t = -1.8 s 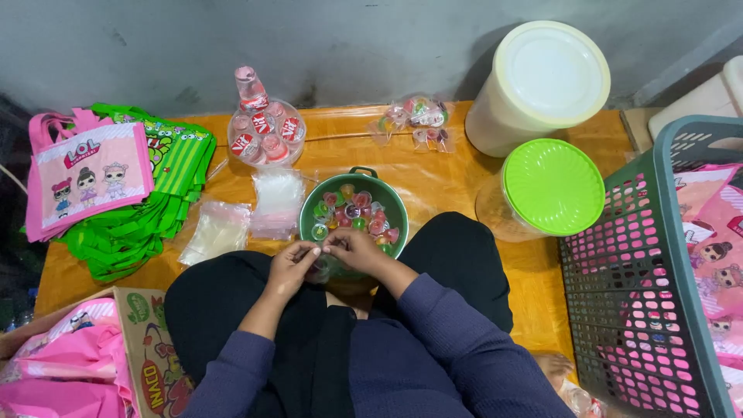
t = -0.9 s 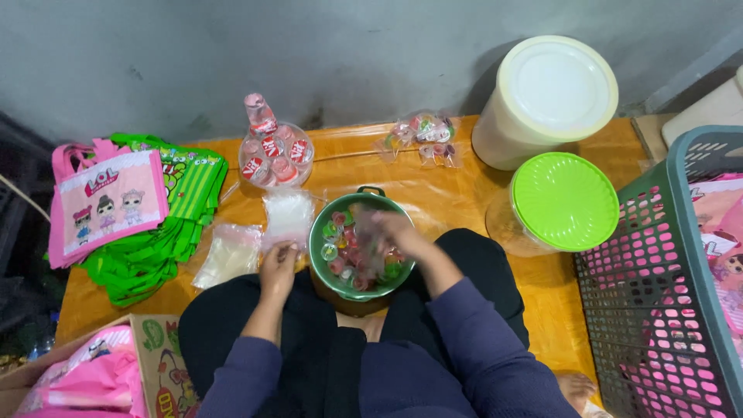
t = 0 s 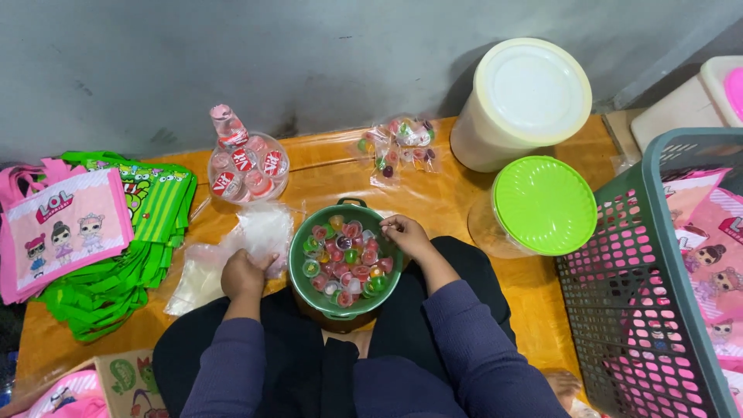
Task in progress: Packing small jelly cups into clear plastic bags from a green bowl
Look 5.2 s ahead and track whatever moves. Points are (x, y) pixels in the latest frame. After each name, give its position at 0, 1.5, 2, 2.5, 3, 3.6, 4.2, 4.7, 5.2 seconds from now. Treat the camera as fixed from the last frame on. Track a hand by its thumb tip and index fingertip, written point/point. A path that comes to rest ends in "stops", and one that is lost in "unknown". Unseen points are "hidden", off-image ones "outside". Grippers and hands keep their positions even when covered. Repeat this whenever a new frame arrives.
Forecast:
small clear plastic bag: (253, 242) (311, 305) (309, 312) (298, 323) (306, 318) (285, 292) (297, 287) stops
left hand: (274, 258)/(253, 269) (305, 298)/(295, 300) (308, 298)/(303, 307) (306, 302)/(315, 301) (321, 317)/(318, 298) (303, 288)/(280, 265) (317, 301)/(299, 267) (314, 298)/(301, 275) (313, 298)/(297, 273)
right hand: (384, 228)/(381, 222) (317, 301)/(311, 288) (319, 295)/(327, 290) (318, 323)/(311, 320) (327, 310)/(313, 296) (349, 292)/(343, 285) (354, 279)/(349, 267) (327, 269)/(318, 252) (329, 287)/(322, 268)

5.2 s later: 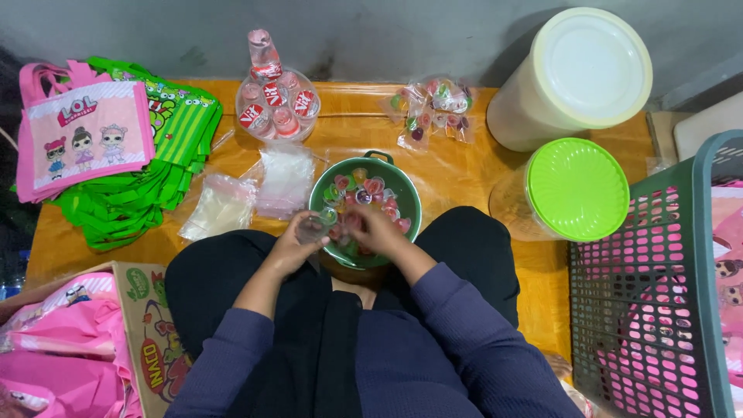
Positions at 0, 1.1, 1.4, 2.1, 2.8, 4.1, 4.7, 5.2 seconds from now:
small clear plastic bag: (311, 232) (303, 227) (305, 226) (311, 228) (314, 231) (327, 242) stops
green jelly cup: hidden hidden hidden (339, 228) (317, 230) (320, 244) (322, 242) (326, 245)
left hand: (330, 243)/(316, 216) (320, 226)/(308, 208) (323, 230)/(311, 210) (326, 236)/(311, 213) (330, 241)/(322, 214) (315, 229)/(313, 226) stops
right hand: (348, 235)/(343, 215) (349, 201)/(346, 197) (347, 212)/(342, 204) (331, 243)/(327, 222) (326, 243)/(306, 209) (338, 232)/(337, 223) (335, 235)/(333, 223) (334, 236)/(333, 231)

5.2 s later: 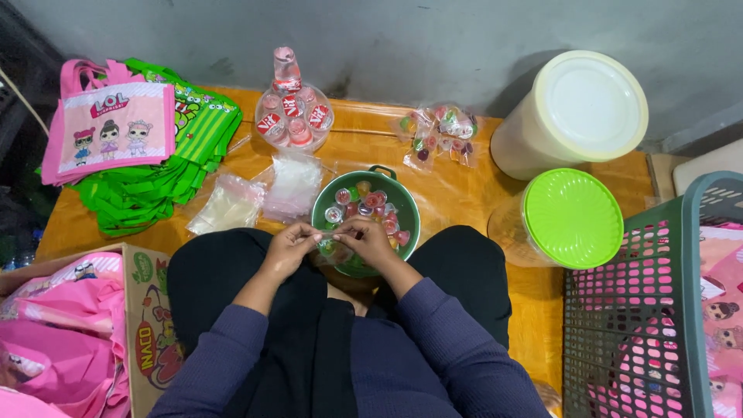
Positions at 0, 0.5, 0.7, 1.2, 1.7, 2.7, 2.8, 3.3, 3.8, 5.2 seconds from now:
small clear plastic bag: (332, 248) (330, 253) (330, 252) (331, 250) (331, 252) (332, 248) (334, 248) (337, 246) (319, 246) (428, 147)
green jelly cup: (326, 247) (329, 253) (329, 252) (329, 249) (328, 251) (328, 248) (328, 249) (331, 248) hidden (424, 147)
left hand: (319, 236)/(318, 231) (329, 241)/(328, 238) (325, 241)/(325, 232) (321, 237)/(323, 232) (321, 239)/(325, 234) (318, 238)/(318, 236) (317, 238)/(318, 236) (321, 240)/(320, 232) (340, 283)/(347, 274) (332, 272)/(333, 253)
right hand: (335, 238)/(335, 233) (330, 242)/(330, 239) (328, 241)/(328, 233) (332, 238)/(331, 233) (330, 242)/(330, 233) (342, 233)/(345, 230) (347, 231)/(351, 228) (349, 229)/(351, 226) (365, 236)/(339, 216) (448, 144)/(466, 129)

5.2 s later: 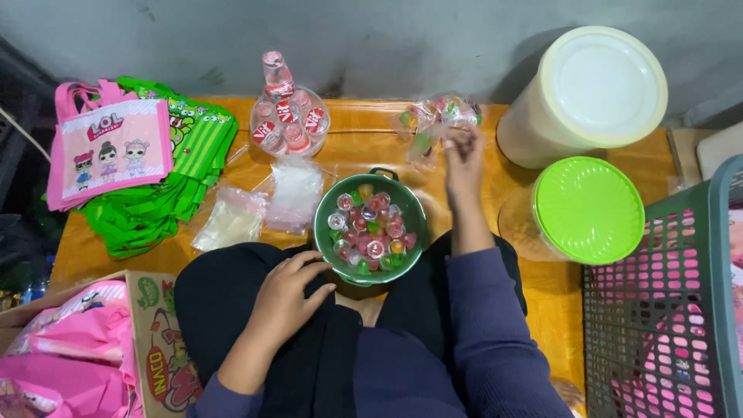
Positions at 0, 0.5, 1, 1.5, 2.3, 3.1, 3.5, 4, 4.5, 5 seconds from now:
small clear plastic bag: (427, 142) (434, 118) stops
small clear plastic bag: hidden hidden (292, 181) (313, 228) (337, 262) (319, 269) (325, 269) (318, 274) (312, 248) (324, 249)
green jelly cup: (423, 143) (433, 115) stops
left hand: (331, 286)/(331, 266) (293, 203)/(283, 187) (277, 180)/(279, 180) (282, 230)/(288, 223) (354, 285)/(341, 233) (329, 260)/(326, 255) (325, 254)/(323, 250) (326, 252)/(334, 243) (328, 255)/(320, 229) (343, 266)/(327, 230)
right hand: (444, 143)/(463, 124) (409, 187)/(405, 176) (406, 184)/(404, 174) (334, 234)/(330, 207) (340, 255)/(344, 253) (337, 261)/(337, 258) (346, 254)/(347, 250) (331, 264)/(327, 255) (360, 237)/(356, 225) (349, 257)/(348, 252)

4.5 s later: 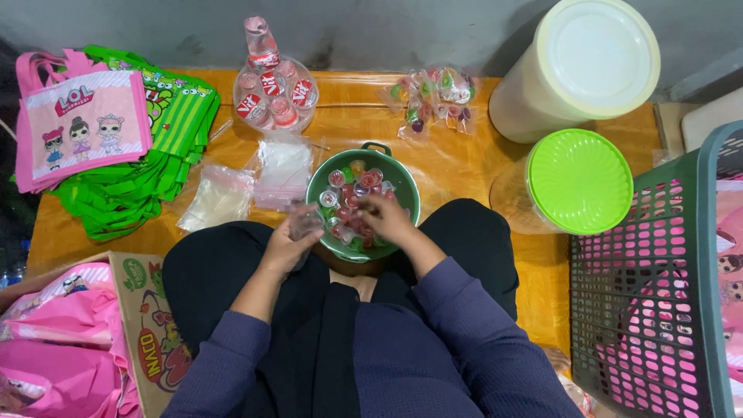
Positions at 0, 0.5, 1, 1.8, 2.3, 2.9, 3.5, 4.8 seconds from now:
small clear plastic bag: (306, 226) (318, 228) (319, 227) (314, 228) (319, 235) (311, 235) (312, 243) (316, 234)
left hand: (324, 234)/(314, 207) (339, 245)/(321, 208) (338, 238)/(322, 212) (336, 238)/(319, 210) (335, 251)/(329, 218) (328, 237)/(318, 210) (329, 245)/(321, 219) (309, 219)/(307, 217)
right hand: (355, 215)/(351, 203) (344, 235)/(343, 231) (355, 200)/(348, 193) (335, 245)/(336, 235) (325, 227)/(317, 221) (392, 212)/(387, 206) (351, 209)/(349, 192) (335, 229)/(335, 219)

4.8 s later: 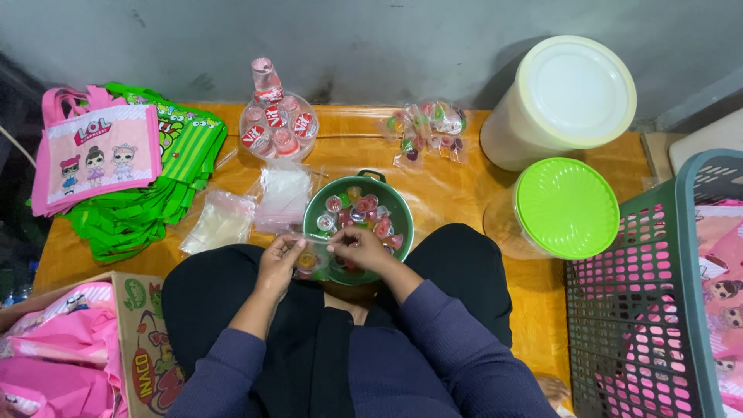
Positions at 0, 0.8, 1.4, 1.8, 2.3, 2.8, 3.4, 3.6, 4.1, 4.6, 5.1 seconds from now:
small clear plastic bag: (311, 255) (321, 264) (358, 231) (471, 129) stops
small clear plastic bag: hidden hidden hidden hidden (286, 195) (319, 248) (327, 254) (325, 251) (292, 221) stops
left hand: (305, 241)/(303, 239) (318, 252)/(317, 246) (291, 227)/(296, 224) (283, 219)/(273, 199) (288, 211)/(281, 211) (326, 248)/(314, 242) (325, 251)/(333, 237) (336, 272)/(336, 234) (311, 232)/(299, 212) (303, 212)/(305, 219) (305, 221)/(293, 203)
right hand: (329, 251)/(330, 241) (323, 253)/(323, 248) (363, 213)/(360, 215) (405, 192)/(407, 185) (380, 214)/(376, 205) (334, 256)/(335, 245) (333, 263)/(328, 256) (338, 261)/(335, 255) (357, 250)/(356, 247) (340, 247)/(338, 243) (323, 247)/(324, 234)

